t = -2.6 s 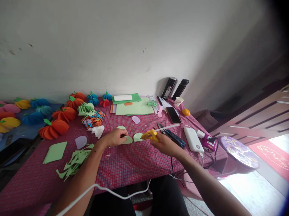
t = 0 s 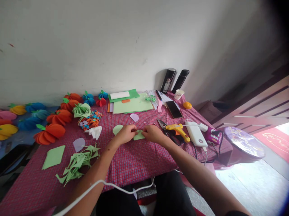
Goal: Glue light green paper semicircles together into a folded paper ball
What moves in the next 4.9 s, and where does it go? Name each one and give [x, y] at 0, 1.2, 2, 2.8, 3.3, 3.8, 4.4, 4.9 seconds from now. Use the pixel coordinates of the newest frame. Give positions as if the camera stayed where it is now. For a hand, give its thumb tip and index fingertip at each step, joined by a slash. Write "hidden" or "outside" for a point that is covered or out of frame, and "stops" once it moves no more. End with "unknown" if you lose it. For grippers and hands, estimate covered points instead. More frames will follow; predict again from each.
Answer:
left hand: [137, 133]/[136, 134] [138, 143]/[139, 134] [140, 149]/[141, 135] [136, 147]/[140, 140] [133, 146]/[137, 139] [133, 146]/[137, 137] [134, 144]/[137, 136] [143, 152]/[146, 136]
right hand: [143, 132]/[145, 135] [142, 143]/[137, 133] [142, 150]/[139, 136] [142, 148]/[138, 139] [137, 148]/[135, 135] [138, 152]/[135, 137] [144, 147]/[141, 135] [150, 148]/[144, 140]

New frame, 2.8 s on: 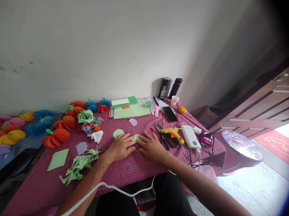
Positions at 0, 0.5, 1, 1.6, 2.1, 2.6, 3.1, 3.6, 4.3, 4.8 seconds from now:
yellow hot glue gun: [173, 132] [173, 132] [173, 132] [173, 132] [173, 132] [173, 132] [171, 131] [169, 128] [147, 130] [147, 133]
left hand: [134, 148]/[137, 143] [131, 148]/[135, 141] [132, 148]/[135, 139] [132, 146]/[135, 138] [140, 153]/[143, 139] [117, 135]/[119, 128] [116, 135]/[116, 129] [117, 135]/[117, 132] [117, 132]/[119, 133] [118, 132]/[119, 133]
right hand: [139, 150]/[136, 141] [135, 150]/[134, 138] [136, 153]/[134, 140] [141, 149]/[139, 137] [147, 149]/[142, 143] [146, 149]/[142, 145] [174, 136]/[172, 132] [170, 136]/[171, 133] [147, 138]/[147, 136] [145, 138]/[146, 137]

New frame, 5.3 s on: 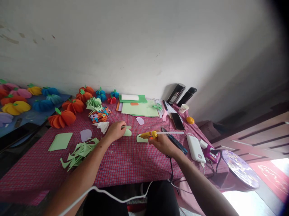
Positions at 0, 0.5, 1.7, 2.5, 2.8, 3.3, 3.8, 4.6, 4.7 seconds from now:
yellow hot glue gun: [150, 135] [150, 134] [159, 138] [150, 136] [149, 135] [151, 138] [155, 138] stops
right hand: [150, 139]/[149, 140] [149, 138]/[150, 140] [158, 142]/[161, 146] [149, 141]/[152, 143] [149, 139]/[151, 142] [151, 142]/[152, 143] [156, 143]/[157, 145] stops

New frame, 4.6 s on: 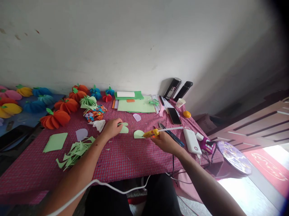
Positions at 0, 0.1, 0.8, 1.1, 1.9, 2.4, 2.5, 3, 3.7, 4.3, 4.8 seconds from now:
yellow hot glue gun: [153, 133] [154, 133] [148, 133] [150, 133] [166, 132] [175, 132] stops
light green paper semicircle: [125, 124] [124, 124] [125, 124] [125, 124] [126, 123] [130, 123] [133, 125] [143, 132] [142, 133] stops
left hand: [122, 125]/[122, 126] [122, 125]/[122, 126] [122, 124]/[122, 126] [122, 125]/[122, 126] [122, 123]/[123, 124] [124, 124]/[125, 121] [126, 125]/[127, 123] [139, 128]/[139, 129] [138, 131]/[139, 130] stops

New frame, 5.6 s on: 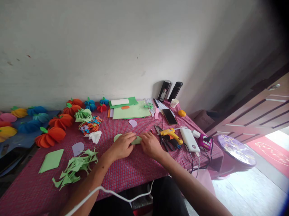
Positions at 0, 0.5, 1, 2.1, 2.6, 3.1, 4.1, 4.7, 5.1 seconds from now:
yellow hot glue gun: [171, 133] [171, 133] [171, 133] [171, 133] [171, 133] [171, 133] [171, 133] [173, 129] [150, 133]
left hand: [133, 144]/[138, 138] [139, 159]/[138, 140] [136, 154]/[137, 146] [137, 158]/[139, 141] [134, 151]/[136, 143] [129, 143]/[132, 138] [120, 136]/[118, 138] [119, 135]/[122, 133] [119, 135]/[122, 134]
right hand: [142, 141]/[139, 137] [138, 151]/[136, 140] [135, 149]/[133, 138] [137, 153]/[137, 139] [134, 152]/[133, 139] [141, 152]/[139, 140] [165, 151]/[161, 147] [173, 137]/[174, 135] [149, 141]/[149, 142]

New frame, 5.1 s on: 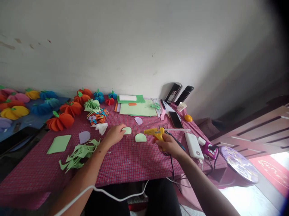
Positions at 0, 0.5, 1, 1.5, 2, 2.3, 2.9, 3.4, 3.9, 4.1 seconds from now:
yellow hot glue gun: [156, 133] [149, 135] [149, 136] [149, 136] [149, 136] [148, 137] [148, 135] [149, 133] [151, 132] [153, 133]
right hand: [155, 140]/[154, 141] [149, 140]/[150, 141] [150, 142]/[150, 143] [149, 142]/[149, 143] [150, 142]/[149, 142] [150, 143]/[150, 144] [148, 142]/[148, 143] [149, 139]/[151, 141] [152, 138]/[154, 140] [153, 138]/[155, 141]

